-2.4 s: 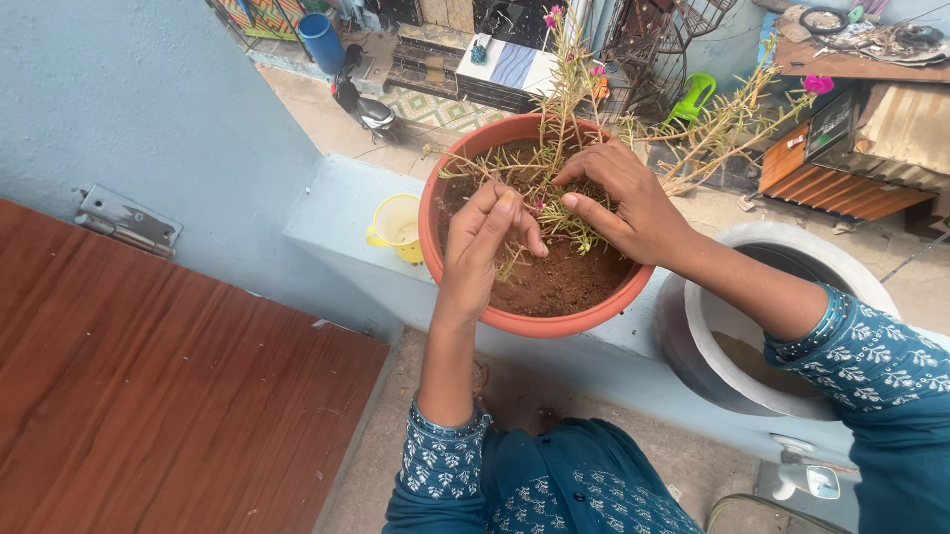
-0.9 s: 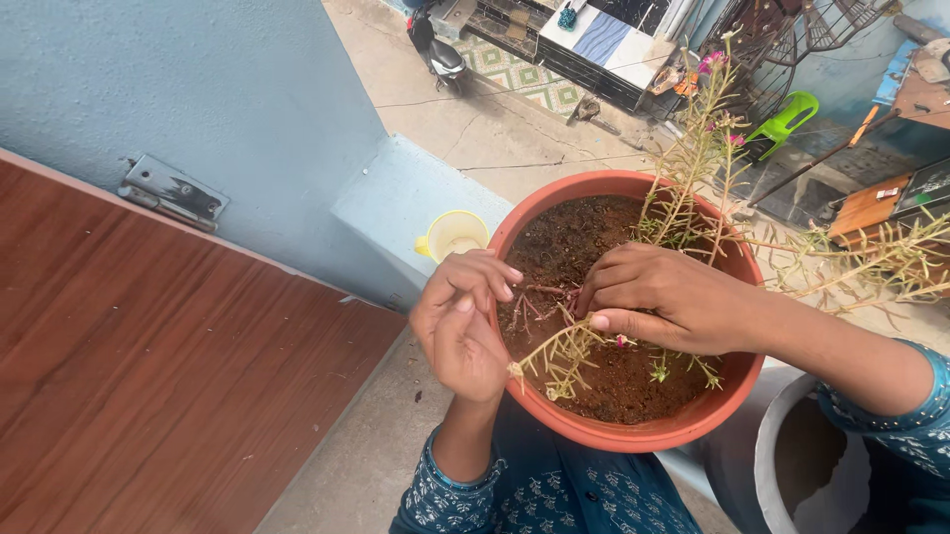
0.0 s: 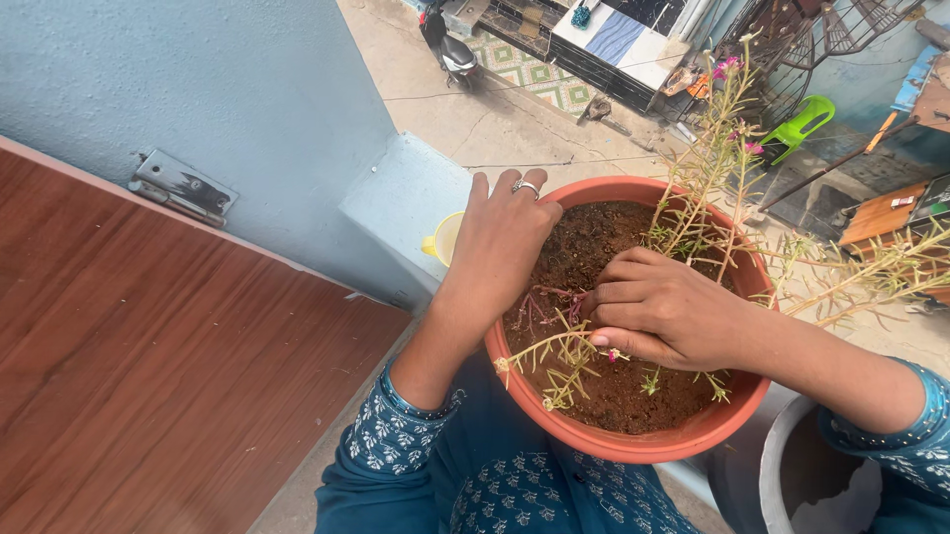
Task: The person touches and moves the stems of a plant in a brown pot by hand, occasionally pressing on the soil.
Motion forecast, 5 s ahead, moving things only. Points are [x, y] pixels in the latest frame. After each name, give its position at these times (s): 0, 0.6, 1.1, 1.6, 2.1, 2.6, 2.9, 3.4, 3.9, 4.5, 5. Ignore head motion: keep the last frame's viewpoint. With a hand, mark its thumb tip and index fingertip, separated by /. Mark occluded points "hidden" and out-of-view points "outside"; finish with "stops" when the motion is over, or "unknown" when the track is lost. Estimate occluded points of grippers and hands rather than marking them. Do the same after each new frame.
green plant with thin stems and pink flowers: [665, 246] [669, 245] [673, 253] [678, 257] stops
left hand: [533, 223]/[547, 214] [529, 200]/[529, 185] [563, 248]/[541, 235] [580, 240]/[574, 228] [486, 206]/[490, 193] [521, 261]/[526, 250] [519, 260]/[530, 235] [519, 245]/[531, 222] [542, 264]/[531, 237] [515, 255]/[524, 245] [513, 252]/[515, 239]

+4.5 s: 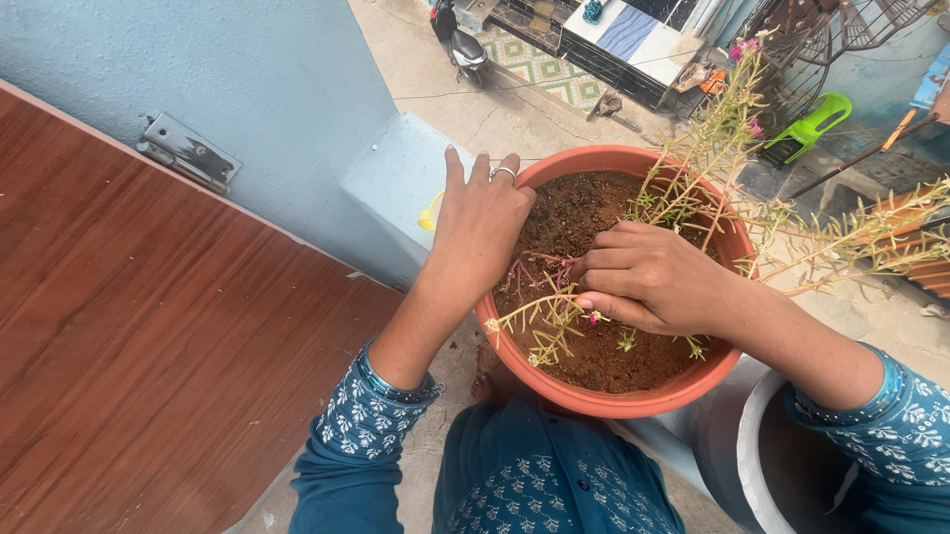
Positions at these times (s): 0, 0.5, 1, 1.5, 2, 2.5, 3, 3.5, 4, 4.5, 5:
green plant with thin stems and pink flowers: [661, 215] [662, 212] [663, 216] [634, 229] [630, 234] [636, 236] [643, 237] [648, 236] [644, 260] [634, 265] [642, 271]
left hand: [506, 215]/[516, 206] [505, 213]/[508, 202] [472, 151]/[483, 137] [567, 189]/[570, 168] [585, 210]/[588, 208] [585, 198]/[583, 203] [612, 159]/[605, 149] [602, 188]/[610, 152] [592, 270]/[593, 256] [581, 271]/[602, 265] [589, 356]/[588, 324]
right hand: [582, 308]/[587, 287] [583, 301]/[584, 282] [590, 309]/[595, 293] [619, 331]/[602, 289] [612, 331]/[602, 292] [619, 323]/[607, 296] [628, 322]/[617, 299] [635, 321]/[626, 298] [660, 318]/[655, 300] [651, 331]/[643, 312] [642, 378]/[642, 368]

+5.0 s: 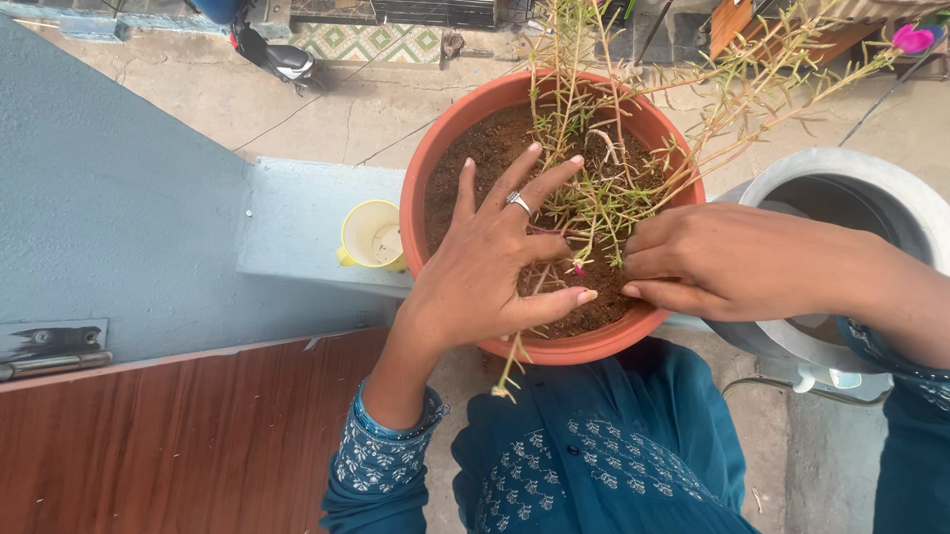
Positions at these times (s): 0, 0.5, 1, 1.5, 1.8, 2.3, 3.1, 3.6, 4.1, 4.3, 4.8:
green plant with thin stems and pink flowers: [591, 193] [582, 189] [576, 185] [569, 186] [570, 187] [583, 188] [589, 191] [595, 198] [591, 196] stops
left hand: [587, 302]/[567, 271] [524, 254]/[548, 231] [525, 246]/[542, 229] [529, 250]/[536, 242] [524, 250]/[542, 225] [528, 247]/[538, 235] [539, 267]/[551, 259] [539, 286]/[523, 284] [538, 281]/[537, 271] [543, 278]/[545, 266] [540, 280]/[547, 269]
right hand: [644, 292]/[637, 282] [627, 265]/[627, 247] [619, 253]/[600, 234] [596, 266]/[598, 248] [593, 262]/[587, 247] [626, 267]/[624, 257] [636, 253]/[630, 239] [621, 321]/[620, 299] [619, 304]/[620, 285] [620, 305]/[619, 283] [634, 256]/[637, 238]

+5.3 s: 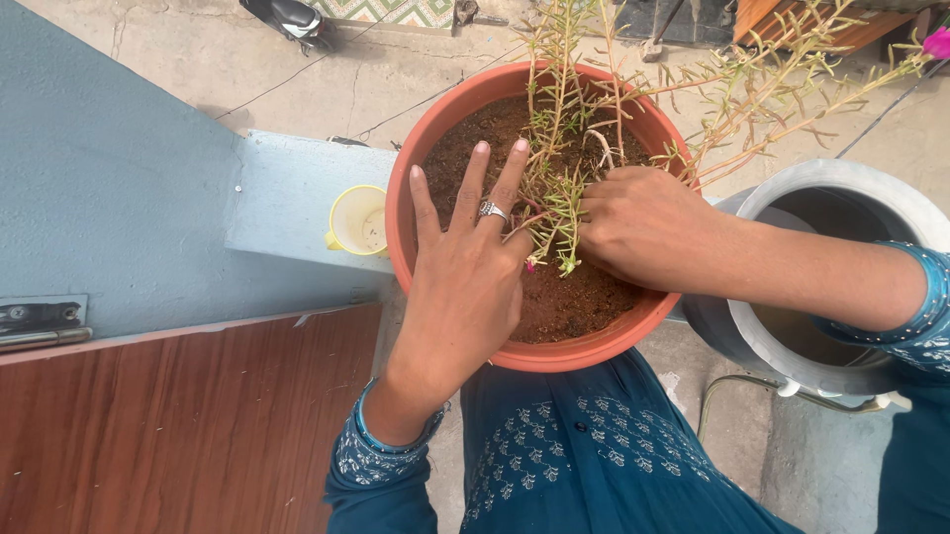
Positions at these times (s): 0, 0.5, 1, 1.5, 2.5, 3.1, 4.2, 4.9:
green plant with thin stems and pink flowers: [564, 193] [569, 185] [588, 191] [590, 187] [569, 182] [572, 182] [566, 187] [574, 186]
left hand: [508, 267]/[516, 257] [513, 240]/[520, 225] [518, 239]/[526, 236] [528, 241]/[533, 224] [513, 241]/[525, 241] [503, 244]/[524, 233] [502, 243]/[518, 242] [503, 249]/[524, 234]
right hand: [599, 250]/[616, 240] [602, 252]/[606, 236] [677, 283]/[645, 259] [718, 254]/[687, 221] [601, 257]/[607, 238] [605, 259]/[631, 242] [596, 263]/[610, 239] [632, 278]/[615, 264]

